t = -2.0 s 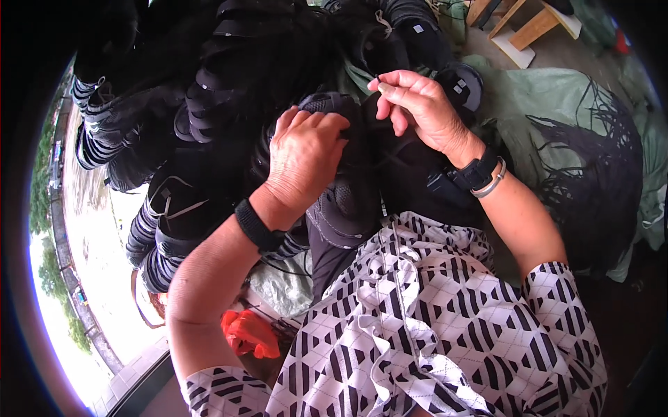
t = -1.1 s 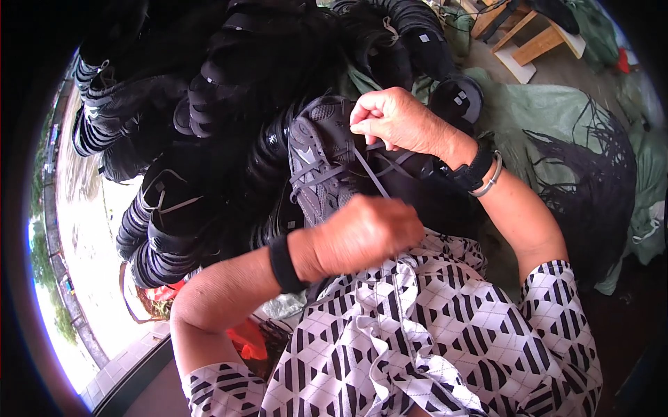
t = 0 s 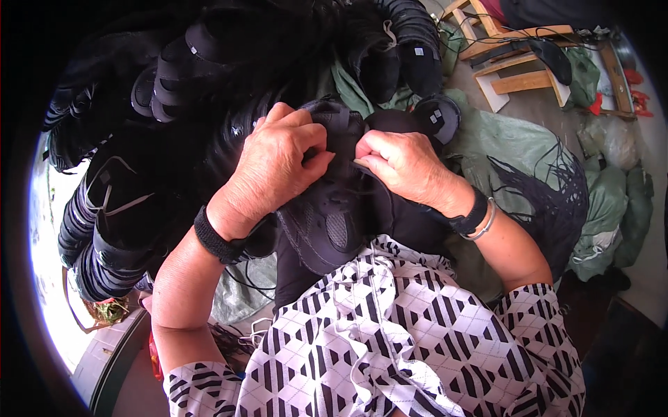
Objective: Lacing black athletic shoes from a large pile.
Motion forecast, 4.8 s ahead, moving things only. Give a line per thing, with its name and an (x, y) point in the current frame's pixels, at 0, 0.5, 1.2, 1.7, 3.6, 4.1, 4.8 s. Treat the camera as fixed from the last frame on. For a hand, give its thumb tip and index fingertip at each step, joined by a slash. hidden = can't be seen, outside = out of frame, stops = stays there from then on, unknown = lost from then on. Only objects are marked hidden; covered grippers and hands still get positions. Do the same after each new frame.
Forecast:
black athletic shoe upper: (326, 188) (319, 182) (305, 177) (300, 174) (285, 178) (303, 181) (315, 184)
black shoelace: (347, 175) (345, 174) (343, 173) (337, 168) (319, 169) (339, 164) (327, 160)
left hand: (319, 156)/(314, 149) (320, 155)/(314, 148) (311, 157)/(309, 149) (307, 164)/(307, 151) (54, 240)/(55, 220) (302, 184)/(312, 165) (303, 179)/(274, 166)
right hand: (362, 161)/(365, 155) (351, 148)/(356, 149) (356, 153)/(354, 154) (343, 150)/(345, 156) (532, 154)/(527, 168) (427, 145)/(415, 134) (420, 137)/(410, 131)

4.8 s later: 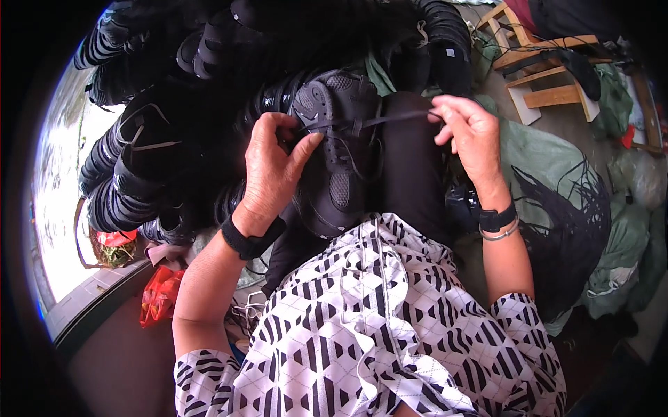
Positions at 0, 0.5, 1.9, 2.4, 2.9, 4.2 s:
black shoelace: (342, 125) (341, 144) (339, 129) (334, 128) (330, 130) (347, 132)
left hand: (317, 140)/(293, 125) (282, 119)/(283, 111) (268, 123)/(275, 113) (283, 128)/(283, 127) (295, 131)/(296, 145) (307, 128)/(336, 119)
right hand: (434, 115)/(426, 110) (389, 153)/(392, 149) (377, 115)/(376, 112) (370, 130)/(370, 131) (374, 133)/(375, 131) (365, 129)/(364, 126)

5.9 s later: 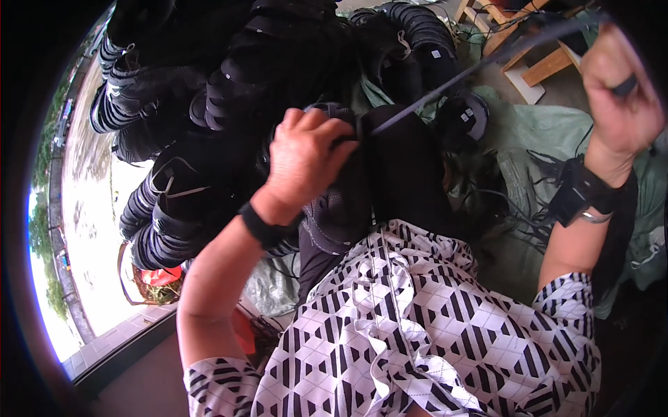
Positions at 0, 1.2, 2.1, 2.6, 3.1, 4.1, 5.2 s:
black athletic shoe upper: (338, 179) (332, 180) (326, 176) (323, 179) stops
black shoelace: (381, 127) (332, 120) (353, 136) (361, 131) (325, 154) (328, 158) (321, 171)
left hand: (344, 145)/(341, 134) (309, 165)/(302, 151) (301, 142)/(303, 134) (295, 80)/(314, 92) (132, 185)/(137, 187) (288, 175)/(297, 186) (293, 165)/(294, 149)

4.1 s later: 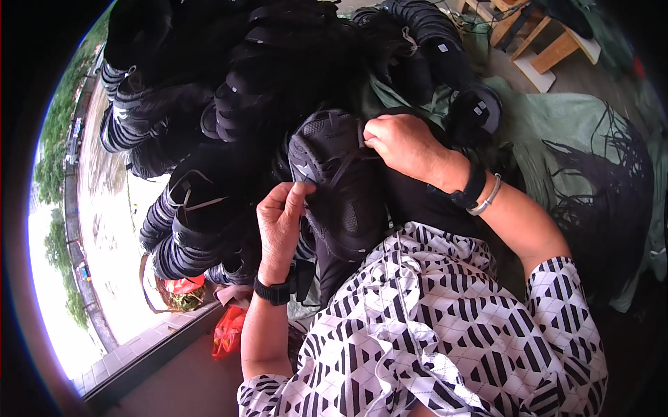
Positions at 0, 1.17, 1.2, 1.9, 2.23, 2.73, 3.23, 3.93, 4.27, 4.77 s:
black shoelace: (340, 165) (334, 178) (336, 177) (351, 157) (347, 161) (345, 165) (323, 133) (349, 145) (345, 149) (336, 155)
left hand: (301, 184)/(311, 194) (306, 174)/(306, 158) (310, 173)/(308, 159) (309, 121)/(317, 134) (322, 117)/(330, 131) (308, 126)/(316, 134) (312, 126)/(322, 124) (260, 152)/(278, 147) (225, 169)/(239, 155) (184, 194)/(195, 183)
right hand: (372, 142)/(376, 140) (381, 136)/(372, 134) (380, 142)/(373, 138) (361, 116)/(365, 116) (378, 142)/(380, 141) (345, 111)/(342, 114) (391, 22)/(374, 34) (474, 60)/(470, 65) (441, 81)/(443, 87) (387, 128)/(387, 131)

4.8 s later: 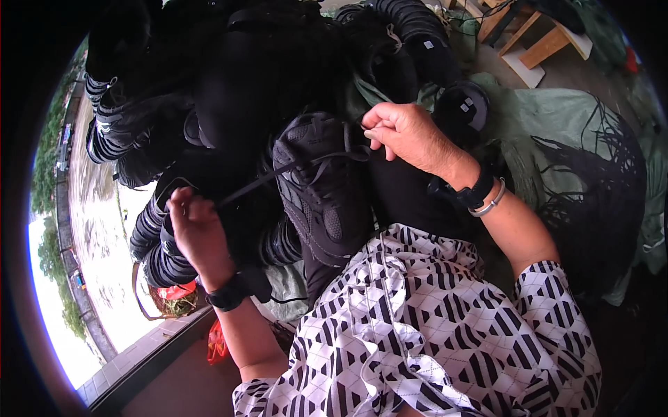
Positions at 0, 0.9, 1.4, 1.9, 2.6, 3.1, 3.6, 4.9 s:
black shoelace: (318, 160) (318, 166) (309, 166) (325, 156) (329, 156) (330, 159) (344, 151) (313, 163)
left hand: (170, 203)/(180, 191) (249, 181)/(257, 179) (178, 197)/(179, 179) (256, 164)/(264, 159) (286, 166)/(291, 171) (293, 168)/(298, 172) (292, 165)/(297, 172) (293, 157)/(283, 160)
right hand: (370, 130)/(370, 133) (365, 139)/(370, 137) (360, 136)/(363, 135) (361, 136)/(349, 127) (348, 141)/(355, 135) (348, 140)/(354, 136) (349, 24)/(351, 32) (312, 145)/(302, 140)

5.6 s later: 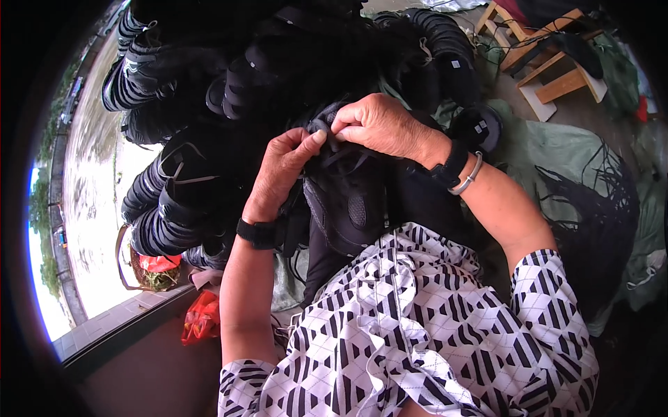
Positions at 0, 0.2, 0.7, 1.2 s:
black shoelace: (342, 154) (343, 153) (355, 148) (341, 155)
left hand: (323, 135)/(319, 150) (316, 139)/(317, 157) (308, 158)/(311, 172) (285, 157)/(304, 167)
right hand: (340, 132)/(336, 128) (354, 123)/(353, 120) (393, 126)/(399, 126) (375, 139)/(378, 144)

